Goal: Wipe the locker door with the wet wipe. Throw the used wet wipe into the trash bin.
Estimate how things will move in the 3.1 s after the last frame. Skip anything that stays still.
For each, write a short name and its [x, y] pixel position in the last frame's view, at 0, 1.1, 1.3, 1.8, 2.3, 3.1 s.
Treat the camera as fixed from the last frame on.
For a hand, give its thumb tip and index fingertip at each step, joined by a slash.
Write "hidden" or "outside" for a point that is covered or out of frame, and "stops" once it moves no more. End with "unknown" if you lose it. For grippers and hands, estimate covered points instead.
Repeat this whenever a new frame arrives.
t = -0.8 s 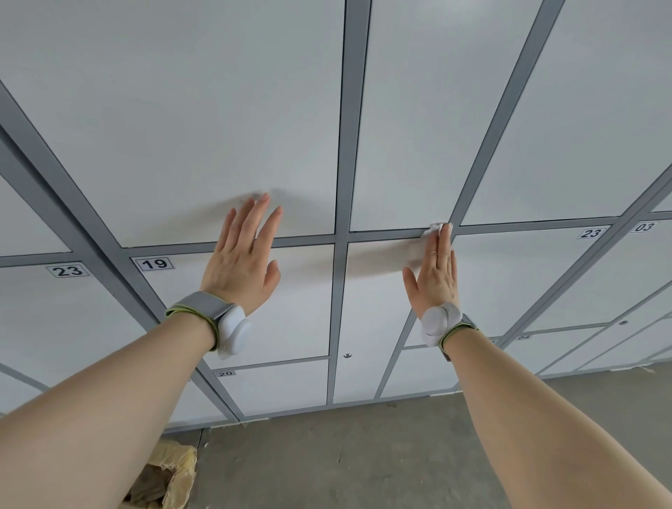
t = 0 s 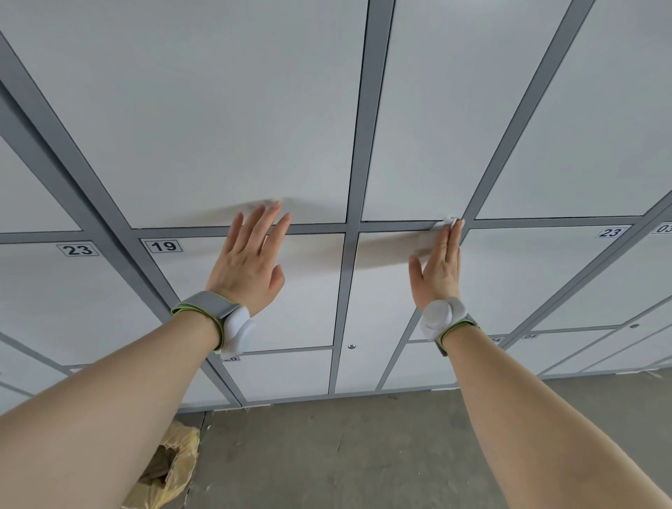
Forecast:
white wet wipe: [440, 233] [338, 252] [313, 256] [211, 342] [136, 420] [131, 472]
left hand: [273, 261]/[283, 215] [202, 279]/[208, 231] [161, 291]/[163, 237] [37, 335]/[45, 283] [5, 403]/[28, 371] [88, 466]/[96, 452]
right hand: [414, 255]/[447, 223] [338, 272]/[350, 232] [318, 274]/[322, 235] [223, 325]/[212, 321] [144, 387]/[139, 389] [146, 460]/[139, 465]

